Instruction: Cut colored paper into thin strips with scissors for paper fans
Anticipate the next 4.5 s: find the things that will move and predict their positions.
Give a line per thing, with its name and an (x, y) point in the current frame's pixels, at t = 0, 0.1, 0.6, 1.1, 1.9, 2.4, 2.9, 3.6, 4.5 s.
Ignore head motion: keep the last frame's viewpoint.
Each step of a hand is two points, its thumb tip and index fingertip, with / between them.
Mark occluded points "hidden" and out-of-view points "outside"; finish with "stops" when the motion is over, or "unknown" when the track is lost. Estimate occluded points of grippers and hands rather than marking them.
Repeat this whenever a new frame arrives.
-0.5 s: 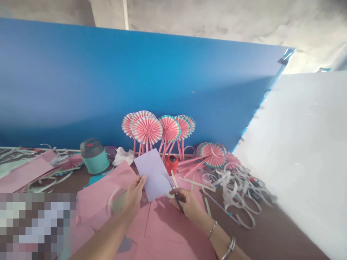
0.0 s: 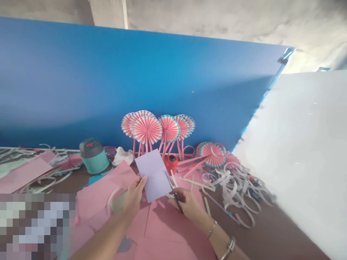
lavender paper sheet: (153, 176) (154, 176) (157, 178) (157, 179) (161, 183) (163, 184) (165, 187) (165, 189) (167, 192)
left hand: (147, 176)/(149, 176) (148, 176)/(150, 176) (151, 178)/(153, 179) (151, 178)/(154, 179) (155, 180)/(157, 182) (156, 182)/(158, 185) (159, 183)/(161, 184) (160, 185)/(162, 186) (162, 187)/(163, 191)
right hand: (168, 201)/(169, 197) (168, 202)/(169, 198) (173, 201)/(170, 196) (174, 202)/(170, 195) (174, 198)/(169, 194) (172, 196)/(169, 193) (174, 196)/(170, 190) (176, 195)/(171, 189) (177, 195)/(172, 189)

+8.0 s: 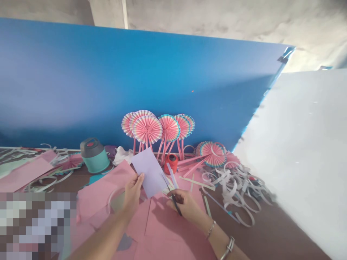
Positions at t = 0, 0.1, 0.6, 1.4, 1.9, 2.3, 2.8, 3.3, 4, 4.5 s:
lavender paper sheet: (150, 173) (150, 173) (151, 174) (153, 176) (155, 177) (154, 177) (158, 179) (158, 180) (158, 180) (160, 182)
left hand: (145, 174)/(147, 175) (146, 175)/(147, 176) (146, 175)/(149, 175) (148, 175)/(150, 174) (150, 177)/(152, 174) (150, 177)/(152, 175) (153, 178)/(155, 178) (154, 178)/(156, 177) (154, 179)/(156, 178) (156, 181)/(158, 180)
right hand: (166, 204)/(167, 200) (165, 203)/(167, 199) (167, 202)/(168, 200) (166, 202)/(167, 198) (167, 199)/(169, 197) (168, 199)/(169, 197) (171, 202)/(168, 196) (173, 201)/(169, 196) (174, 203)/(169, 197) (172, 200)/(168, 195)

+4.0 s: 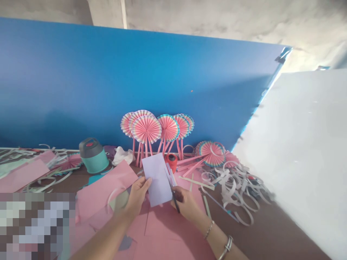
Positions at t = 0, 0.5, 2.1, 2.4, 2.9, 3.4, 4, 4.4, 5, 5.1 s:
lavender paper sheet: (157, 180) (159, 182) hidden (158, 175) (168, 185) (152, 177) (148, 176) (149, 177) (151, 177) (156, 181)
black-handled scissors: (173, 192) (174, 192) (173, 197) (172, 203) (175, 206) (180, 201) (177, 195) (176, 197) (176, 194) (177, 193)
right hand: (173, 203)/(168, 196) (172, 200)/(168, 195) (175, 203)/(167, 206) (175, 210)/(170, 216) (181, 210)/(181, 223) (192, 208)/(176, 216) (179, 197)/(171, 202) (180, 199)/(174, 209) (179, 197)/(171, 205) (179, 195)/(172, 202)

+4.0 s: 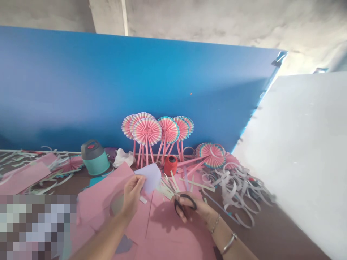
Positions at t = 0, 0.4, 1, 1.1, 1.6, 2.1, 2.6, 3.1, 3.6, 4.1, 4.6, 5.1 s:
lavender paper sheet: (149, 178) (149, 178) (152, 179) (157, 182) (165, 189) (165, 190) (165, 189) (165, 189) (164, 188) (163, 191) (165, 196) (166, 198)
left hand: (143, 176)/(144, 182) (144, 177)/(142, 186) (147, 180)/(149, 183) (149, 181)/(151, 186) (161, 190)/(162, 199) (160, 189)/(162, 198) (160, 190)/(162, 199) (160, 189)/(162, 198) (160, 189)/(162, 199) (157, 183)/(159, 178) (161, 186)/(164, 185) (163, 189)/(166, 189)
right hand: (179, 198)/(171, 204) (180, 200)/(174, 211) (180, 198)/(171, 206) (179, 197)/(172, 204) (174, 195)/(174, 195) unknown

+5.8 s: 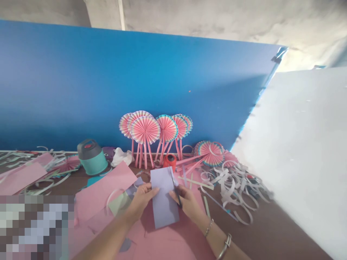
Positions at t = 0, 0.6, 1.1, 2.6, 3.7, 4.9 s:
lavender paper sheet: (164, 197) (163, 193) (154, 179) (147, 173) (147, 174) (153, 179)
black-handled scissors: (176, 188) (177, 188) (178, 189) (172, 197) stops
left hand: (161, 188)/(165, 188) (158, 185)/(162, 184) (155, 181)/(155, 178) (148, 177)/(148, 177) (147, 177)/(148, 176) (153, 180)/(156, 179)
right hand: (168, 194)/(170, 195) (170, 192)/(170, 192) (170, 195)/(172, 189) (166, 203)/(166, 200) stops

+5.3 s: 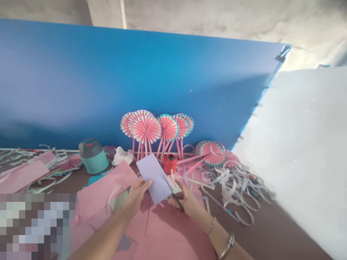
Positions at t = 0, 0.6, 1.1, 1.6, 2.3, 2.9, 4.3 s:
lavender paper sheet: (154, 178) (155, 181) (156, 183) (158, 184) (162, 188) (161, 189) (163, 195)
left hand: (154, 180)/(156, 179) (156, 182)/(157, 182) (157, 183)/(160, 182) (158, 185)/(162, 184) (161, 189)/(165, 187) (161, 189)/(165, 186) (162, 187)/(167, 192)

